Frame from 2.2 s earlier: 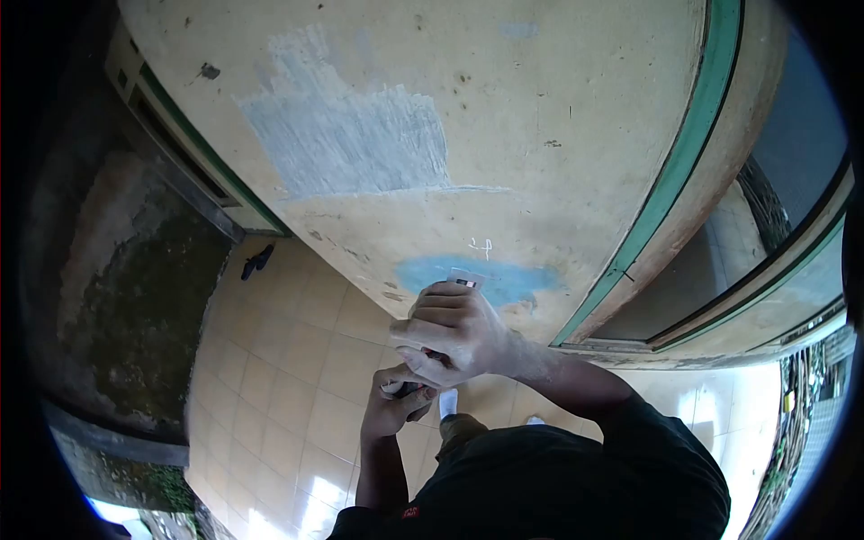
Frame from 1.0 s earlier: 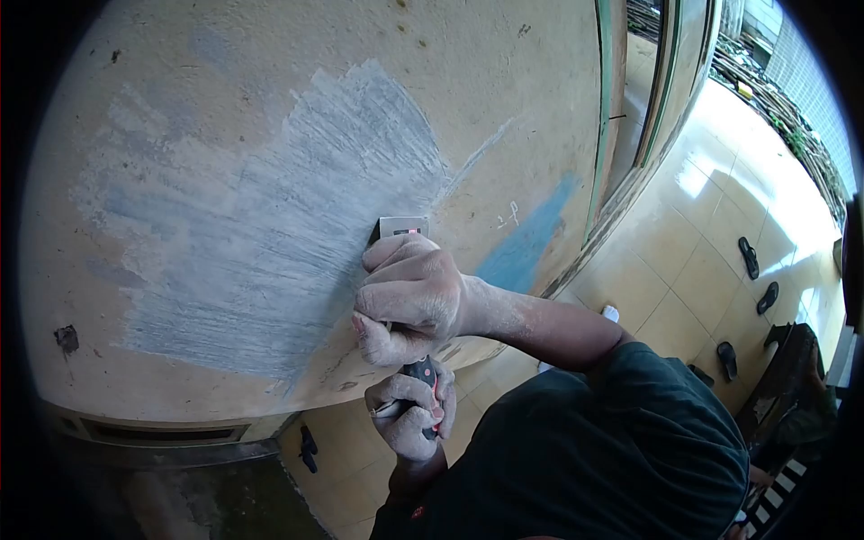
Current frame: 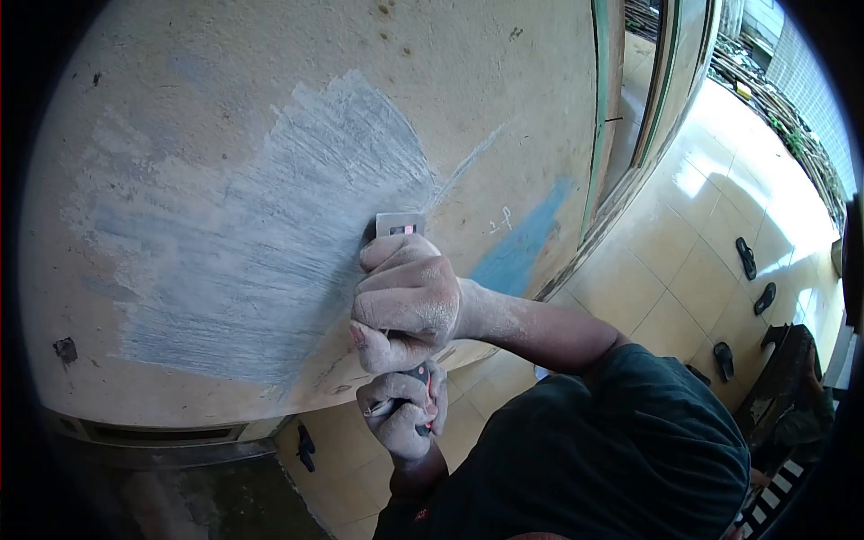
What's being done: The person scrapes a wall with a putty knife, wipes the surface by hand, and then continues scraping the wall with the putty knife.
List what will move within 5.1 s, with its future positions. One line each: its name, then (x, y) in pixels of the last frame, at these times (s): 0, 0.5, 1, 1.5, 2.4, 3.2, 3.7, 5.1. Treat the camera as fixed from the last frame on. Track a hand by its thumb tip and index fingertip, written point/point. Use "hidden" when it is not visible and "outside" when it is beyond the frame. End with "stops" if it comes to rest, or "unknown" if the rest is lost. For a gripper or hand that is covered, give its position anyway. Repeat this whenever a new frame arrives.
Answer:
putty knife with black and red handle: (412, 321) (425, 302) (422, 320) (434, 306) (459, 281) (460, 280) (463, 290) (469, 286)
small thin grey strip: (379, 408) (397, 382) (394, 403) (407, 381) hidden hidden hidden (467, 360)
left hand: (424, 406)/(421, 405) (438, 386)/(439, 380) (436, 406)/(436, 399) (450, 383)/(452, 382) (495, 349)/(489, 336) (500, 342)/(500, 330) (499, 354)/(489, 339) (505, 340)/(500, 345)
right hand: (353, 313)/(405, 315) (364, 293)/(410, 299) (364, 314)/(410, 319) (378, 309)/(412, 304) (386, 335)/(415, 312) (414, 361)/(420, 320) (409, 369)/(428, 317) (400, 340)/(413, 316)

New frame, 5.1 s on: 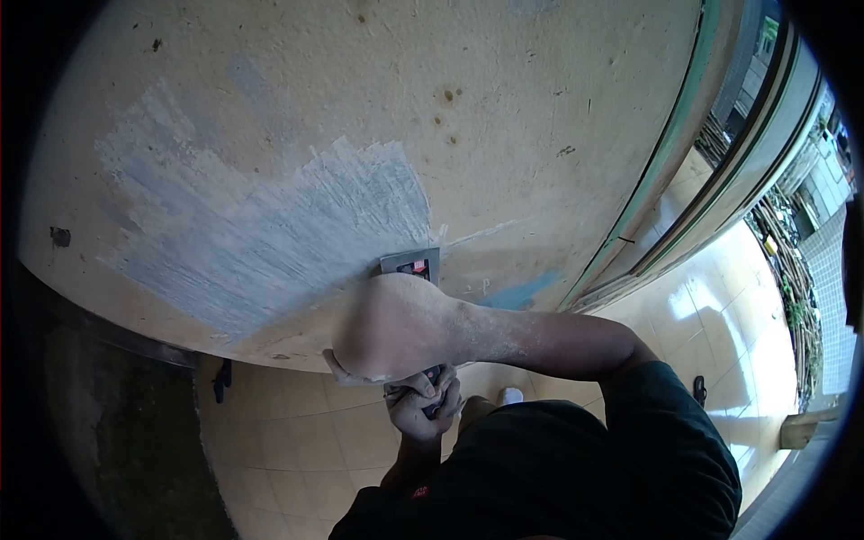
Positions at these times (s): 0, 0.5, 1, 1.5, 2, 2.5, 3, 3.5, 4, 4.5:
putty knife with black and red handle: (423, 337) (417, 339) (414, 339) (410, 326) (411, 336) (411, 320) (415, 337) (412, 332) (406, 322) (412, 338)
small thin grey strip: (394, 393) (388, 396) (381, 395) (373, 385) (378, 399) (373, 382) (381, 405) (382, 401) (373, 389) (381, 399)
left hand: (432, 391)/(426, 393) (427, 392)/(420, 394) (423, 396)/(417, 397) (415, 386)/(409, 384) (423, 397)/(417, 397) (420, 383)/(413, 385) (428, 399)/(422, 404) (428, 389)/(424, 394) (421, 388)/(416, 390) (424, 394)/(422, 397)
right hand: (347, 356)/(365, 343) (337, 337)/(354, 325) (337, 333)/(357, 329) (322, 329)/(357, 324) (323, 339)/(364, 338) (320, 331)/(359, 325) (318, 353)/(365, 347) (308, 328)/(366, 326) (305, 314)/(357, 323) (315, 326)/(361, 330)

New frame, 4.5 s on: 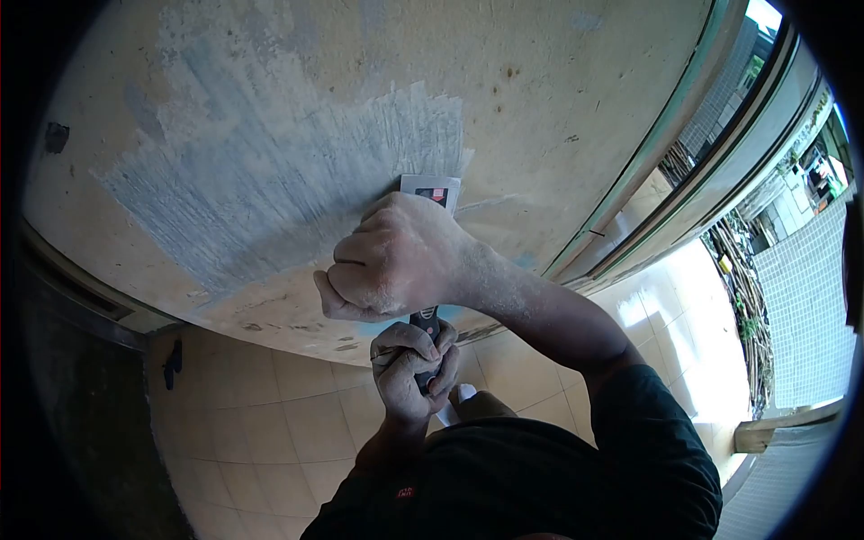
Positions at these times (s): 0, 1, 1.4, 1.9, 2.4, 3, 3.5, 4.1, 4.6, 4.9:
putty knife with black and red handle: (427, 290) (429, 301) (425, 284) (420, 270) (411, 301) (425, 376) (394, 323) (413, 314) (415, 303) (415, 307)
small thin grey strip: (385, 358) (390, 368) (383, 354) (369, 337) (367, 361) (383, 409) (365, 367) (376, 371) stops
left hand: (429, 352)/(428, 354) (438, 361)/(440, 361) (432, 349)/(432, 348) (419, 332)/(422, 332) (415, 360)/(413, 361) (411, 417)/(417, 417) (405, 368)/(407, 372) (417, 369)/(418, 370) (420, 354)/(420, 356) (418, 363)/(419, 366)
right hand: (330, 273)/(380, 278) (330, 270)/(385, 281) (326, 255)/(378, 261) (304, 234)/(367, 246) (323, 264)/(381, 274) (403, 348)/(448, 351) (362, 307)/(396, 293) (348, 315)/(388, 294) (345, 279)/(384, 275) (349, 282)/(377, 283)

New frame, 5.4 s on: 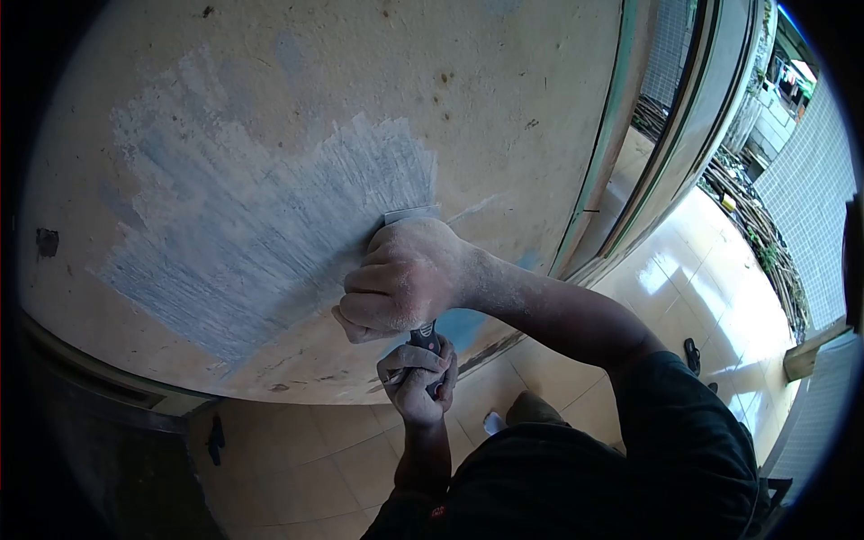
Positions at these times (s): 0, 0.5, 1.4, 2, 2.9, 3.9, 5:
putty knife with black and red handle: (420, 313) (419, 326) (424, 314) (393, 343) (415, 485) (352, 404) (403, 333)
small thin grey strip: (394, 378) (392, 396) (391, 383) (365, 396) hidden (303, 442) (358, 391)
left hand: (436, 363)/(435, 366) (437, 384)/(438, 384) (436, 378)/(438, 376) (409, 393)/(414, 394) (415, 522)/(420, 522) (342, 450)/(350, 453) (397, 388)/(399, 386)
right hand: (350, 315)/(382, 301) (346, 312)/(383, 307) (354, 306)/(394, 302) (332, 291)/(379, 305) (456, 451)/(463, 475) (354, 409)/(343, 397) (332, 302)/(380, 309)

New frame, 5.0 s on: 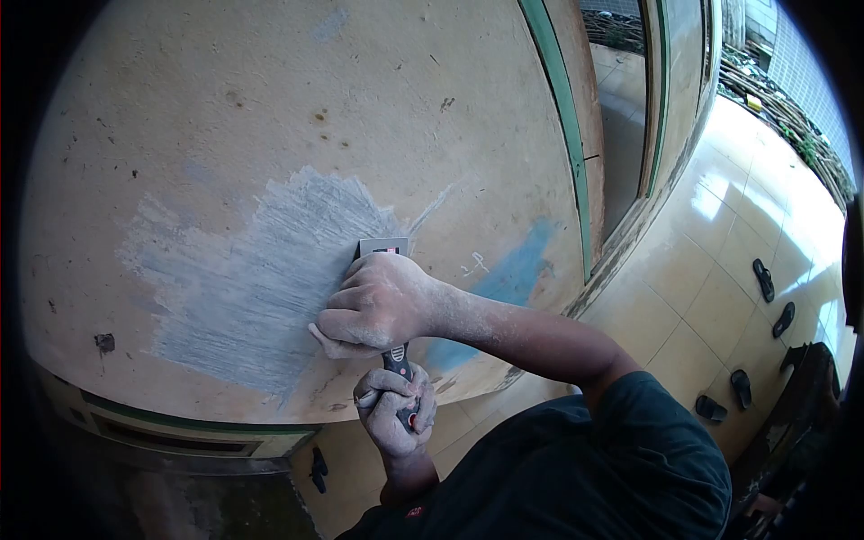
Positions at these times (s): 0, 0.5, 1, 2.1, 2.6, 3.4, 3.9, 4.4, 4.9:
putty knife with black and red handle: (393, 340) (401, 321) (398, 336) (392, 342) (395, 317) (399, 330) (405, 323) (410, 307) (399, 338)
small thin grey strip: (367, 398) (381, 385) (376, 401) (372, 401) (370, 375) (372, 391) (378, 391) (380, 372) (374, 403)
left hand: (404, 390)/(405, 388) (417, 379)/(417, 375) (417, 392)/(416, 391) (412, 391)/(412, 393) (411, 369)/(408, 367) (411, 382)/(410, 384) (423, 382)/(422, 383) (414, 367)/(412, 367) (418, 393)/(414, 393)
right hand: (317, 328)/(361, 324) (327, 325)/(360, 312) (323, 335)/(362, 327) (317, 317)/(360, 323) (323, 291)/(356, 297) (327, 301)/(376, 313) (337, 293)/(380, 303) (340, 278)/(390, 292) (327, 313)/(375, 320)

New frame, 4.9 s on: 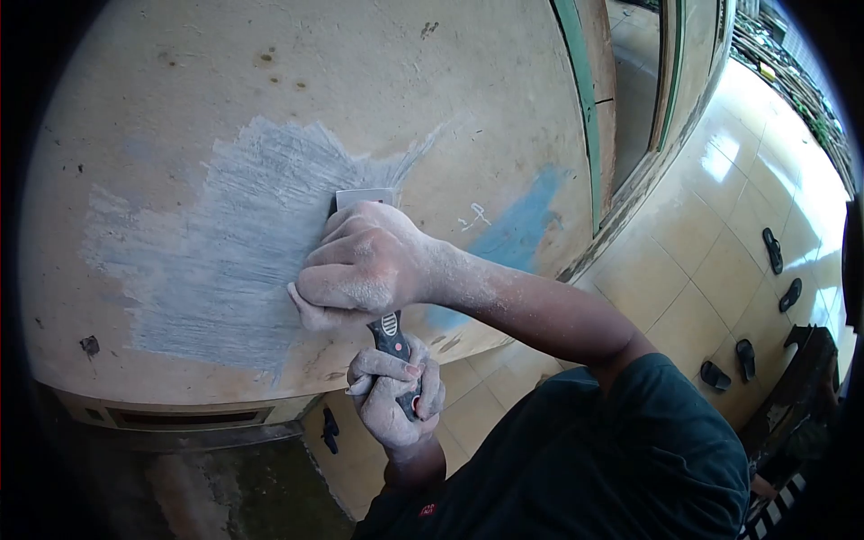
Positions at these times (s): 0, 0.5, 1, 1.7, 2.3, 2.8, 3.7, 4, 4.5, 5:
putty knife with black and red handle: (383, 310) (422, 362) (459, 378) (504, 419) (411, 389) (332, 278) (316, 251) (341, 271) (310, 266) (275, 251)
small thin grey strip: (359, 386) hidden hidden hidden hidden hidden (396, 221) (411, 256) (361, 234) (299, 195)
left hand: (408, 371)/(404, 373) (431, 411)/(436, 416) (471, 414)/(471, 402) (411, 465)/(410, 451) (439, 445)/(400, 450) (367, 271)/(354, 254) (367, 223)/(338, 217) (396, 224)/(360, 234) (341, 207)/(312, 245) (295, 190)/(257, 214)
right hand: (296, 286)/(354, 291) (427, 367)/(453, 370) (461, 409)/(452, 392) (495, 448)/(502, 415) (471, 398)/(455, 379) (364, 328)/(367, 329) (344, 295)/(341, 314) (371, 315)/(362, 320) (333, 306)/(329, 291) (299, 305)/(306, 277)

